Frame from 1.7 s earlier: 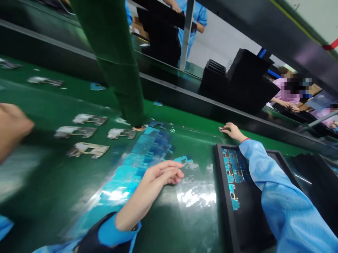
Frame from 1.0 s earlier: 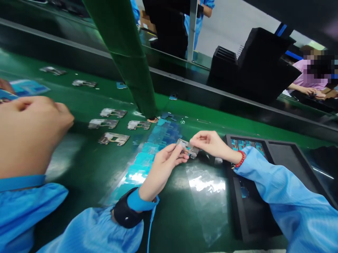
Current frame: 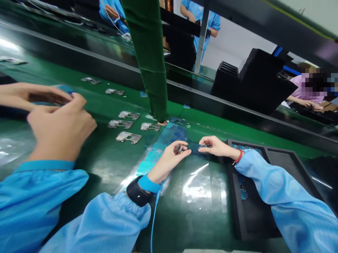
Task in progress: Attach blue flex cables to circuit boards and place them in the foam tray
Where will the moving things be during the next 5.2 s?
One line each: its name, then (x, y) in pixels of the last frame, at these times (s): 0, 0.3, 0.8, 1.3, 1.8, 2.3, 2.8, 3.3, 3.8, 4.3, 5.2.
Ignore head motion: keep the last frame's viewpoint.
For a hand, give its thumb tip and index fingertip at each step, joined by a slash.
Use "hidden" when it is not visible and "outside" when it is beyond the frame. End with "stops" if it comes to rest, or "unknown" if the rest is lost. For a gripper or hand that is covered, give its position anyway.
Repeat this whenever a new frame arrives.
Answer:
silver shielded circuit board: (180, 149) (184, 153) (186, 157) (189, 156) (188, 157) (187, 157) (191, 160) (195, 169) (191, 168) (196, 159) (198, 165)
blue flex cable piece: (195, 148) (199, 151) (212, 145) (210, 149) (207, 153) (217, 143) (204, 156) (208, 163) (218, 162) stops
clear plastic backing sheet: (200, 190) (207, 191) (213, 182) (212, 192) (211, 195) (212, 196) (212, 206) (213, 202) (211, 204) stops
left hand: (195, 150)/(189, 146) (199, 153)/(194, 155) (203, 156)/(195, 159) (204, 150)/(201, 158) (199, 158)/(199, 162) (199, 159)/(198, 162) (205, 157)/(197, 167) (211, 170)/(209, 179) (194, 164)/(199, 155) (204, 160)/(199, 160) (204, 160)/(199, 167)
right hand: (197, 151)/(200, 150) (195, 159)/(193, 148) (215, 136)/(216, 144) (206, 150)/(203, 151) (212, 144)/(212, 149) (225, 136)/(224, 142) (200, 171)/(204, 166) (209, 162)/(212, 165) (228, 154)/(229, 157) stops

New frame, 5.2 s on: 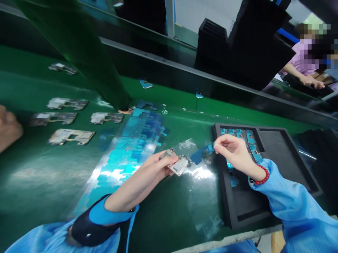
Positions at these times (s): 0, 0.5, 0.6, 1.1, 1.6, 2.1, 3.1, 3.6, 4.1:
silver shielded circuit board: (176, 162) (171, 165) (176, 164) (182, 158) (189, 159) stops
blue flex cable piece: (202, 153) (201, 154) (202, 155) (197, 155) (194, 156) (191, 158) stops
left hand: (183, 154)/(178, 164) (182, 160)/(185, 164) (186, 161)/(187, 161) (189, 162)/(188, 156) (187, 164)/(187, 154) (181, 159)/(186, 150) (186, 168)/(187, 151) (185, 171)/(188, 152) (185, 171)/(187, 153)
right hand: (213, 146)/(215, 148) (212, 147)/(214, 149) (212, 146)/(214, 149) (210, 149)/(212, 150) (205, 151)/(209, 153) (202, 153)/(206, 155) stops

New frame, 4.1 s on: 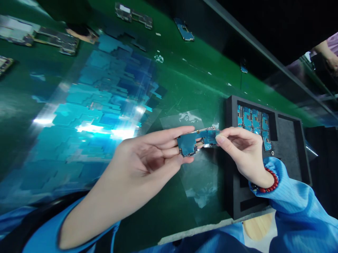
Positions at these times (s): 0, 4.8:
silver shielded circuit board: (198, 141) (259, 160)
blue flex cable piece: (198, 142) (259, 160)
left hand: (190, 158)/(194, 132) (186, 139)/(179, 133)
right hand: (215, 140)/(218, 140) (264, 153)/(266, 147)

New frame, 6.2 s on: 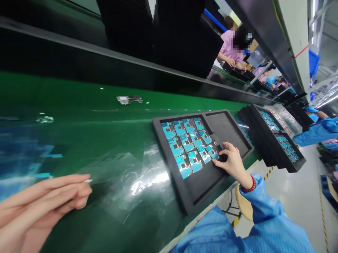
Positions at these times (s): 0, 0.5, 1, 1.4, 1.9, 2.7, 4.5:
clear plastic backing sheet: (135, 186) (135, 186) (135, 186) (135, 186) (153, 199) hidden hidden
silver shielded circuit board: (129, 100) (129, 100) (132, 99) outside hidden hidden hidden
clear sheet of blue flex cables: hidden hidden hidden hidden outside outside (72, 182)
right hand: (213, 162)/(219, 157) (211, 152)/(214, 146) (130, 86)/(136, 90) (42, 179)/(78, 156) (139, 218)/(124, 174) outside (138, 181)/(137, 178)

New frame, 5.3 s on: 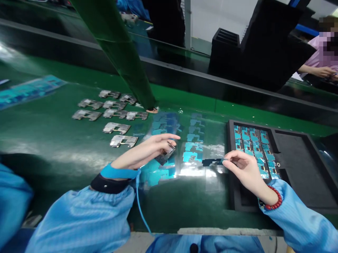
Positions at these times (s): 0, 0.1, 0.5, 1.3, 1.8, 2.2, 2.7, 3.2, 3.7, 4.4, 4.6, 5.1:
silver shielded circuit board: (166, 153) (167, 152) (182, 150) (193, 152) (196, 154) (208, 158) (206, 160) stops
blue flex cable piece: (213, 162) (213, 162) (215, 156) (217, 147) (215, 154) (210, 158) (207, 160) stops
left hand: (176, 146)/(181, 139) (177, 150)/(180, 141) (188, 146)/(183, 141) (192, 146)/(189, 147) (195, 148)/(194, 146) (201, 156)/(202, 150) (201, 165)/(202, 152) (201, 166)/(200, 153) (200, 165)/(200, 153) (201, 165)/(200, 153) (201, 166)/(200, 152) (199, 167)/(200, 153)
right hand: (222, 163)/(224, 164) (222, 162)/(224, 163) (224, 157)/(226, 157) (228, 155)/(228, 157) (226, 155)/(228, 156) (221, 157)/(225, 158) (218, 159)/(220, 159) stops

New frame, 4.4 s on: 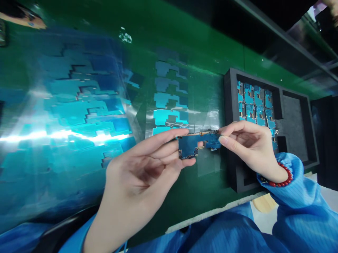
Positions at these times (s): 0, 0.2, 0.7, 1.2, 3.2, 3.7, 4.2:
silver shielded circuit board: (199, 143) (198, 144) (198, 144) (198, 143) (248, 169) (247, 169) (245, 167)
blue flex cable piece: (199, 143) (198, 144) (198, 144) (198, 143) (247, 169) (247, 168) (244, 167)
left hand: (193, 156)/(188, 132) (192, 156)/(188, 132) (188, 157)/(188, 132) (188, 151)/(187, 132) unknown
right hand: (219, 139)/(222, 140) (219, 139)/(222, 140) (218, 140)/(222, 140) (218, 141)/(223, 141) (259, 170)/(254, 161) (257, 172)/(251, 161) (252, 165)/(254, 163)

